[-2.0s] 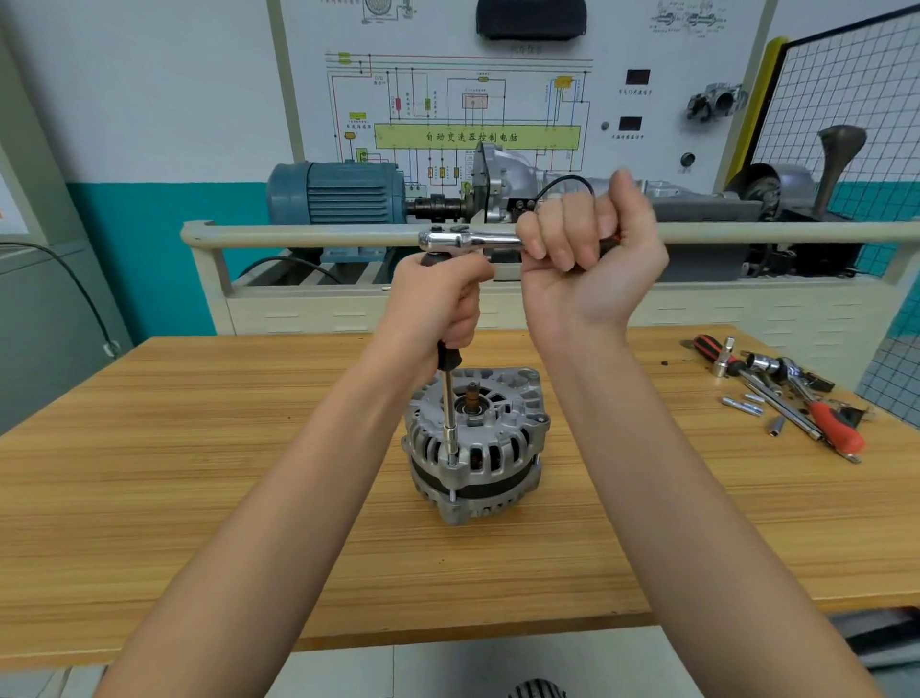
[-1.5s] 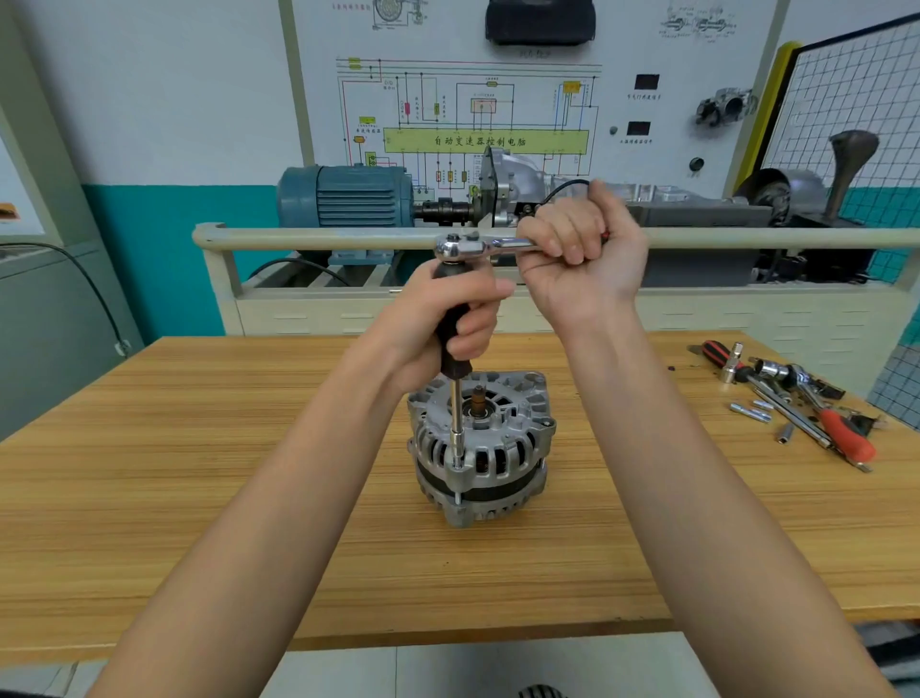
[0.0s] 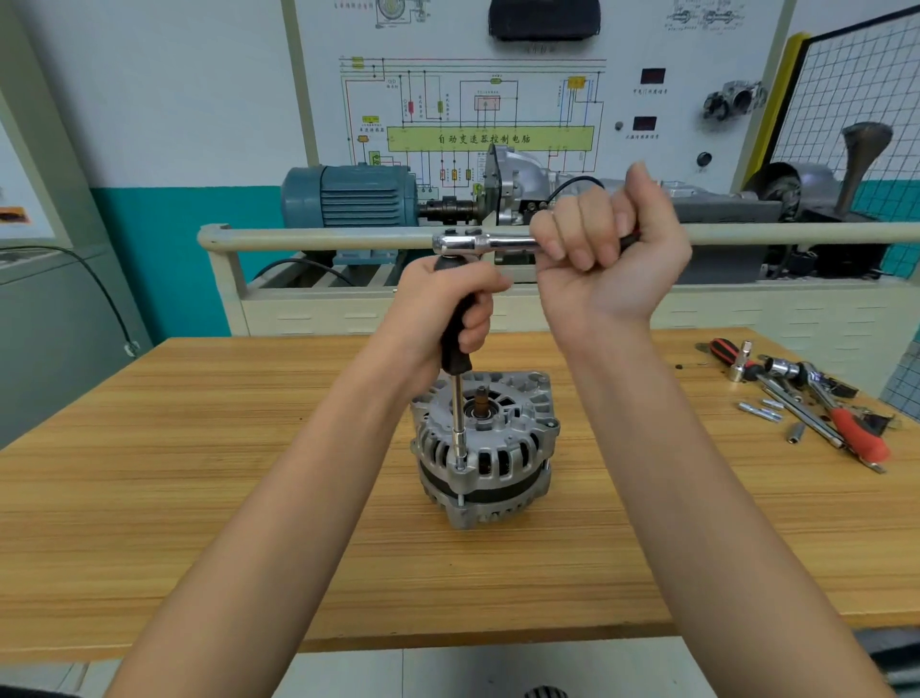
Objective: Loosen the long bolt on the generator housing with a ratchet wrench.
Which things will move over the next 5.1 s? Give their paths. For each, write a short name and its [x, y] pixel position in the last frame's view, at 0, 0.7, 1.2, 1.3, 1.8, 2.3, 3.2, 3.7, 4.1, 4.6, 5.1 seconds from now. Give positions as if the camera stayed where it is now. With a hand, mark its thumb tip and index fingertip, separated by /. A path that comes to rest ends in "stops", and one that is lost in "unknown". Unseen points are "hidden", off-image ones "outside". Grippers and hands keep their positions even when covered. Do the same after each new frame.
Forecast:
ratchet wrench with red and black handle: [522, 243] [520, 244] [518, 247] [513, 259] [522, 245] [515, 241] [522, 242] [512, 251] [512, 242] [507, 256] [519, 243]
left hand: [512, 287]/[474, 301] [502, 284]/[469, 290] [496, 279]/[464, 289] [488, 282]/[465, 288] [524, 290]/[468, 309] [497, 289]/[463, 290] [517, 288]/[476, 300] [491, 286]/[465, 292] [516, 292]/[471, 305] [489, 273]/[465, 286] [515, 285]/[466, 305]
right hand: [610, 167]/[622, 233] [612, 163]/[614, 236] [610, 176]/[611, 236] [582, 190]/[590, 241] [602, 185]/[619, 241] [605, 163]/[606, 237] [613, 170]/[626, 230] [602, 180]/[610, 237] [592, 173]/[616, 230] [567, 190]/[568, 237] [594, 186]/[614, 239]

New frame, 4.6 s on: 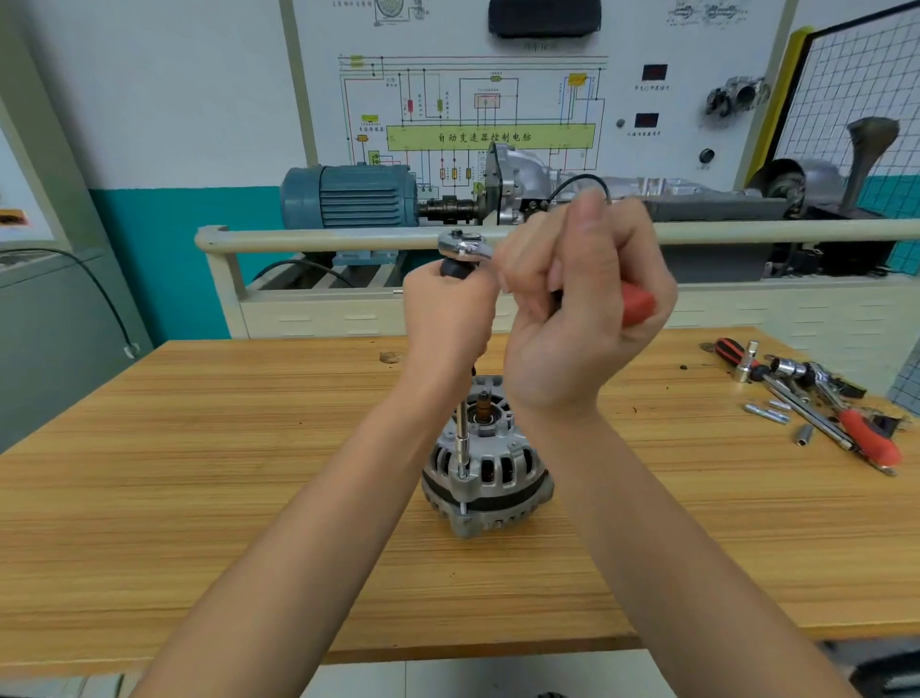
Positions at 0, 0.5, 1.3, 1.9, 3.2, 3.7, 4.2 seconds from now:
ratchet wrench with red and black handle: [510, 262] [522, 246] [522, 245] [520, 258] [529, 246] [521, 244] [516, 254]
left hand: [491, 276]/[466, 290] [518, 290]/[468, 311] [512, 283]/[473, 304] [496, 285]/[468, 291] [504, 289]/[465, 307] [514, 298]/[472, 316] [493, 293]/[466, 311]
right hand: [574, 192]/[576, 242] [599, 186]/[621, 241] [597, 186]/[622, 238] [610, 181]/[616, 243] [616, 184]/[627, 242] [612, 171]/[628, 238] [613, 182]/[616, 234]

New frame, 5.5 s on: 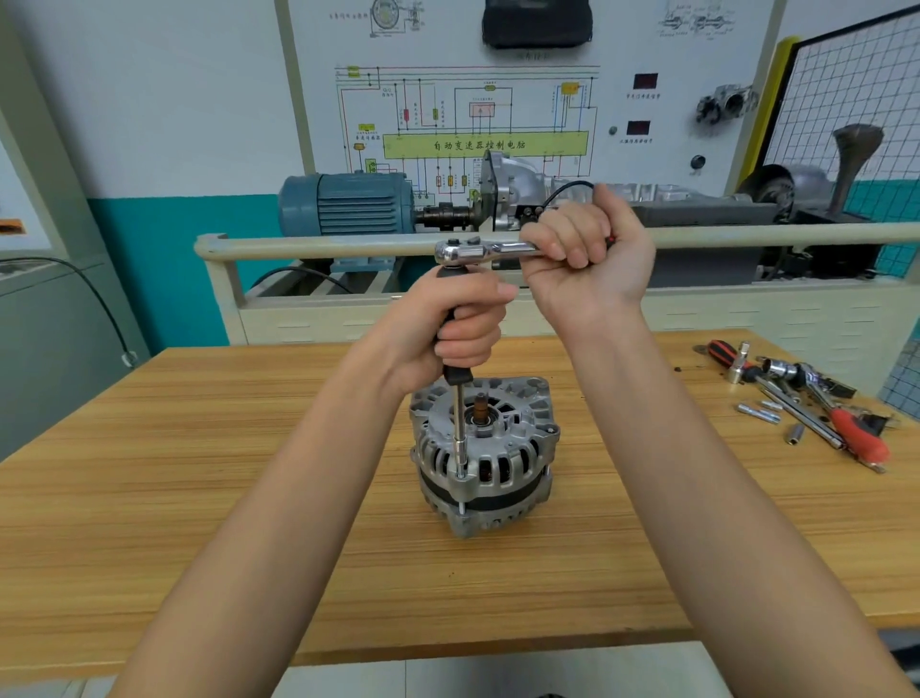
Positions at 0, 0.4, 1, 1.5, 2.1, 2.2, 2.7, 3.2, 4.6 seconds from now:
ratchet wrench with red and black handle: [517, 249] [512, 264] [518, 255] [513, 252] [513, 258] [517, 251] [503, 261] [513, 250] [516, 251]
left hand: [516, 300]/[459, 315] [488, 288]/[467, 294] [499, 286]/[466, 296] [509, 295]/[465, 313] [494, 294]/[463, 302] [500, 296]/[469, 303] [488, 290]/[461, 300] [521, 297]/[461, 311] [506, 296]/[464, 308]
right hand: [591, 186]/[616, 238] [579, 203]/[585, 246] [608, 186]/[611, 253] [590, 188]/[613, 241] [604, 181]/[608, 247] [607, 182]/[619, 243] [579, 191]/[588, 238] [587, 191]/[609, 241] [604, 178]/[615, 245]

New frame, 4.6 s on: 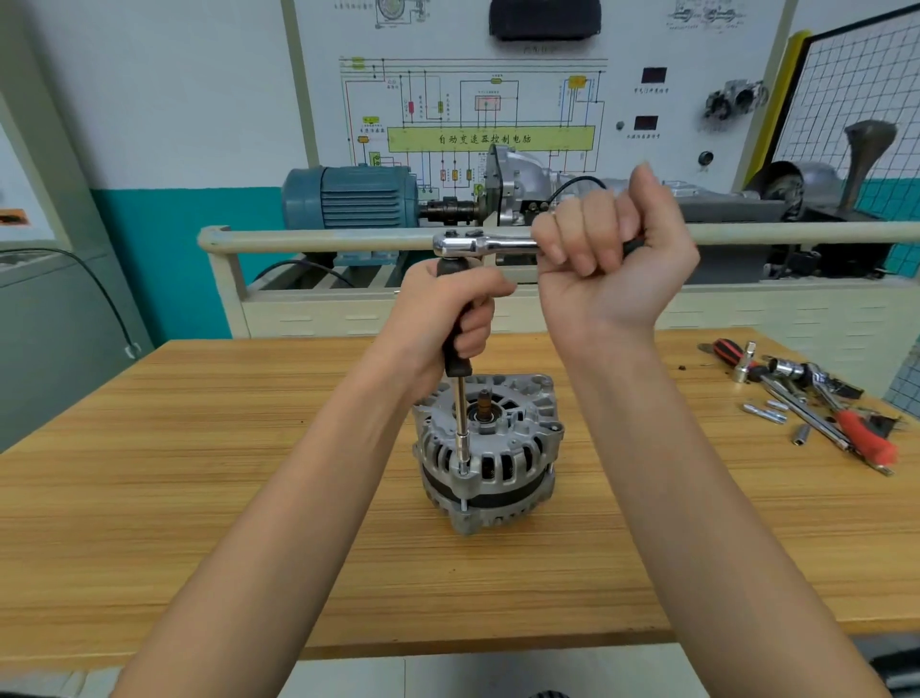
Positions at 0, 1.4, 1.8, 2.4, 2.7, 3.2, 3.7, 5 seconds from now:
ratchet wrench with red and black handle: [523, 245] [510, 258] [524, 243] [520, 246] [519, 248] [516, 245] [520, 259] [526, 245]
left hand: [512, 291]/[469, 303] [490, 289]/[462, 292] [514, 293]/[466, 308] [513, 301]/[470, 318] [496, 284]/[458, 299] [510, 284]/[467, 305] [492, 282]/[465, 290] [513, 290]/[470, 308]
right hand: [615, 171]/[626, 240] [584, 183]/[592, 239] [605, 185]/[625, 235] [599, 181]/[624, 239] [609, 176]/[613, 247] [597, 183]/[622, 238] [596, 189]/[598, 245] [609, 188]/[626, 242]

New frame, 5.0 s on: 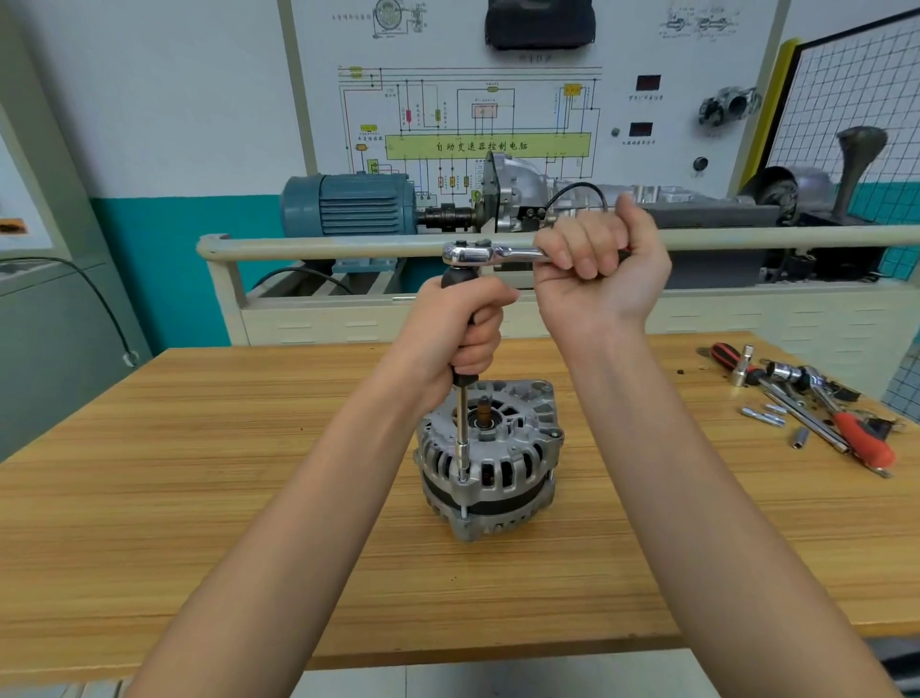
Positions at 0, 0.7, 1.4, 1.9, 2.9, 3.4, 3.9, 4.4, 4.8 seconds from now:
ratchet wrench with red and black handle: [525, 253] [519, 252] [516, 252] [514, 268] [519, 254] [516, 259] [520, 254] [508, 266] [525, 255]
left hand: [512, 298]/[470, 316] [512, 295]/[469, 317] [508, 293]/[472, 311] [489, 283]/[467, 297] [502, 295]/[471, 298] [488, 290]/[465, 295] [511, 298]/[463, 318] [500, 296]/[465, 307] [517, 303]/[464, 322]
right hand: [606, 196]/[623, 249] [598, 190]/[622, 244] [598, 180]/[620, 239] [588, 207]/[580, 288] [609, 173]/[616, 240] [595, 188]/[606, 242] [602, 189]/[625, 245] [577, 192]/[592, 251] [611, 200]/[627, 256]

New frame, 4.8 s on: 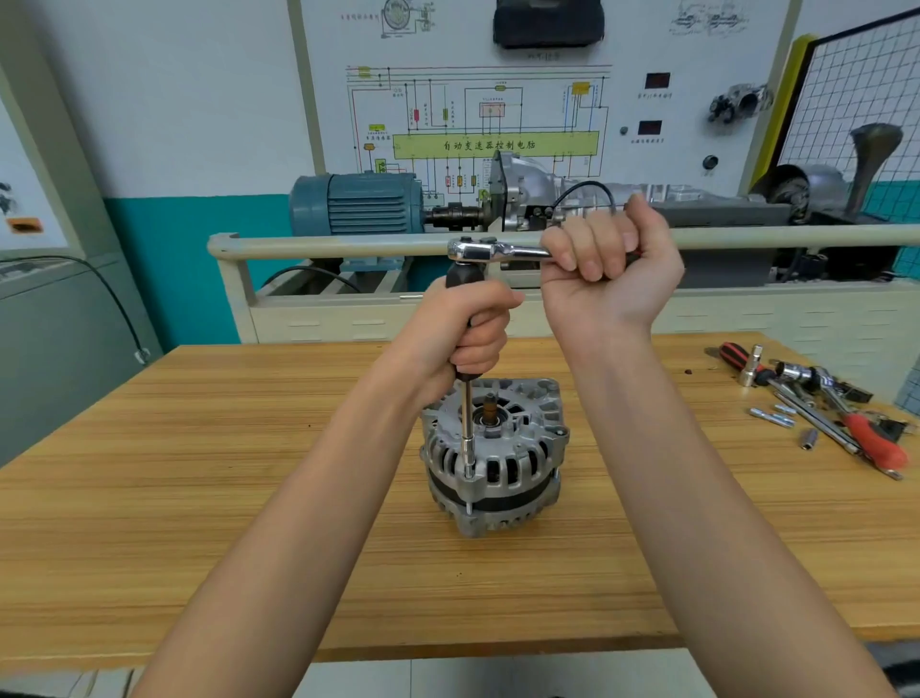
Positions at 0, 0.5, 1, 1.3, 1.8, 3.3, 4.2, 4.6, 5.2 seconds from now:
left hand: [523, 301]/[470, 319] [515, 304]/[479, 316] [499, 290]/[474, 304] [517, 296]/[481, 316] [501, 296]/[477, 308] [494, 288]/[469, 298] [493, 287]/[466, 295] [529, 301]/[480, 318] [523, 299]/[478, 311]
right hand: [618, 198]/[633, 254] [621, 170]/[623, 247] [596, 189]/[609, 237] [618, 172]/[622, 246] [591, 197]/[601, 246] [612, 181]/[621, 252] [584, 199]/[597, 236] [608, 190]/[632, 243] [614, 177]/[632, 241]

